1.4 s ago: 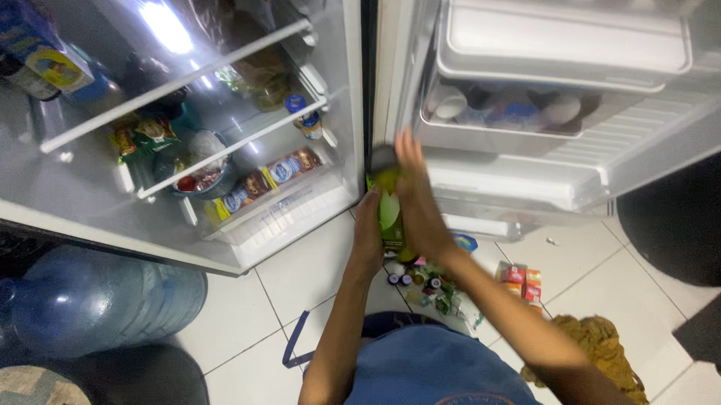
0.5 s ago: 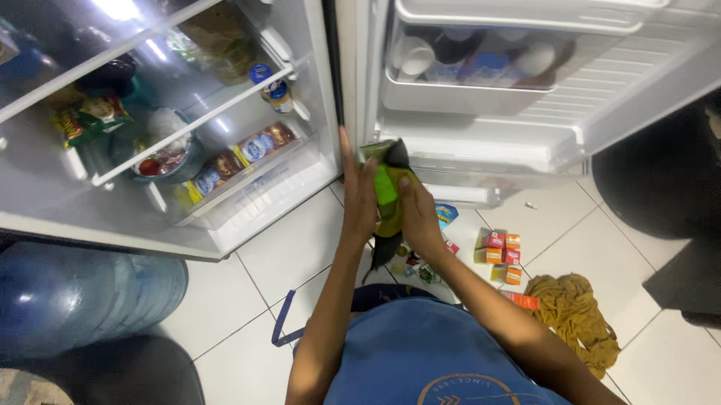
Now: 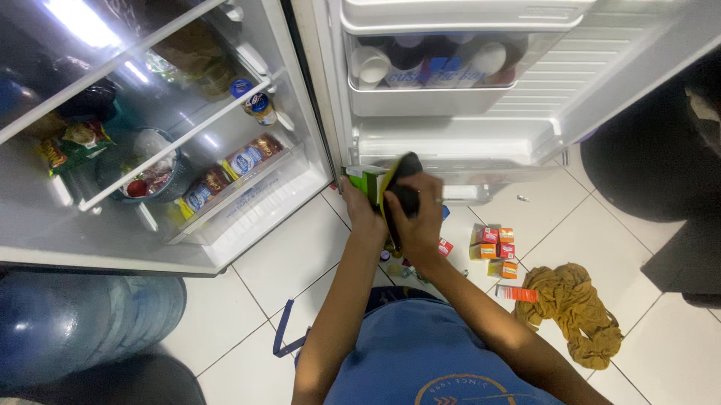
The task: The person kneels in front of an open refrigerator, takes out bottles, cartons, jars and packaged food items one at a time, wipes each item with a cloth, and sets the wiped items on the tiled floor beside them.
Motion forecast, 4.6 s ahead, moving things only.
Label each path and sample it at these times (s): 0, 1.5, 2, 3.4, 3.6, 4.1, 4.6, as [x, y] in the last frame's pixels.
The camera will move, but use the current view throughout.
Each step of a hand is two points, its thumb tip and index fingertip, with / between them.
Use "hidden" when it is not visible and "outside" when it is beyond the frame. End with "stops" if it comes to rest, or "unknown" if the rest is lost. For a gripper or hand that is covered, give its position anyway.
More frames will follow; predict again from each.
yellow and dark gray cloth: [401, 196] [423, 189] [395, 185] [407, 201] [395, 184] [407, 201] [463, 261]
green carton: [367, 185] [401, 199] [379, 185] [385, 173] [375, 184] [390, 182] [396, 212]
left hand: [340, 174]/[363, 166] [412, 202]/[387, 164] [367, 174]/[371, 165] [361, 169]/[361, 152] [362, 163]/[375, 157] [373, 169]/[381, 158] [402, 223]/[382, 204]
right hand: [391, 193]/[405, 179] [431, 169]/[425, 168] [407, 189]/[404, 174] [410, 201]/[407, 209] [395, 216]/[402, 187] [415, 183]/[395, 203] [437, 256]/[455, 212]

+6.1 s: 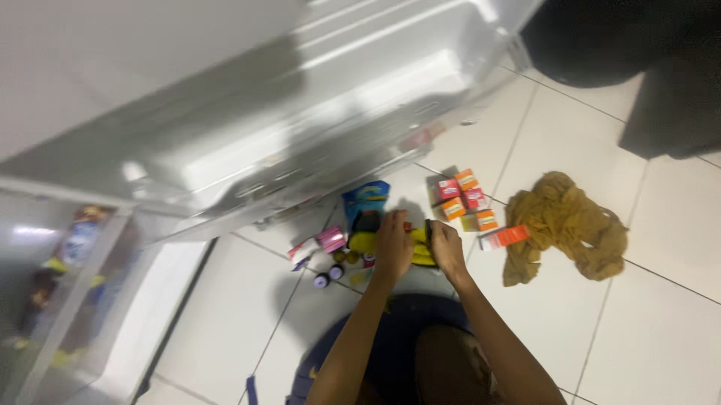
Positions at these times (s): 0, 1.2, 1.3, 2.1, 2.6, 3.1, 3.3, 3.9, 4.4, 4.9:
yellow and dark gray cloth: [408, 244] [474, 250] [474, 250] [416, 207] [408, 211] [414, 249] [403, 257] [407, 268] [394, 208] [395, 228]
red and yellow carton: [473, 200] [486, 200] [494, 206] [437, 238] [386, 234] [397, 248] [375, 230] [366, 231] [382, 254] [385, 255]
left hand: [404, 233]/[404, 213] [442, 231]/[438, 204] [456, 238]/[449, 198] [439, 251]/[418, 211] [384, 222]/[395, 220] [382, 223]/[371, 205] [353, 209]/[345, 196] [378, 214]/[350, 206] [372, 245]/[369, 205] [365, 243]/[372, 208]
right hand: [434, 219]/[428, 236] [467, 198]/[486, 206] [480, 209]/[498, 207] [428, 198]/[411, 197] [402, 242]/[393, 208] [410, 216]/[392, 203] [416, 230]/[396, 219] [414, 249]/[398, 243] [416, 241]/[388, 223] [416, 234]/[393, 216]

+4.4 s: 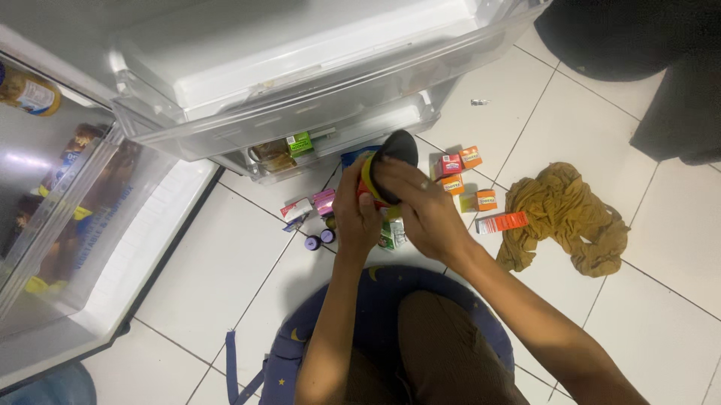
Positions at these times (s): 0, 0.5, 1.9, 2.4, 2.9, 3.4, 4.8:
yellow and dark gray cloth: [391, 163] [391, 186] [343, 57] [372, 136] [340, 79] [356, 132] [334, 137]
red and yellow carton: [371, 189] [375, 187] hidden [338, 95] [310, 93] [319, 86] [288, 91]
left hand: [364, 193]/[366, 159] [357, 189]/[369, 160] [293, 45]/[327, 39] [286, 58]/[347, 70] [288, 76]/[318, 56] [325, 74]/[328, 44] [263, 86]/[260, 44]
right hand: [410, 197]/[383, 175] [411, 193]/[390, 171] [340, 75]/outside [395, 77]/[361, 68] [343, 87]/[348, 10] [364, 41]/[336, 25] [318, 61]/[322, 63]

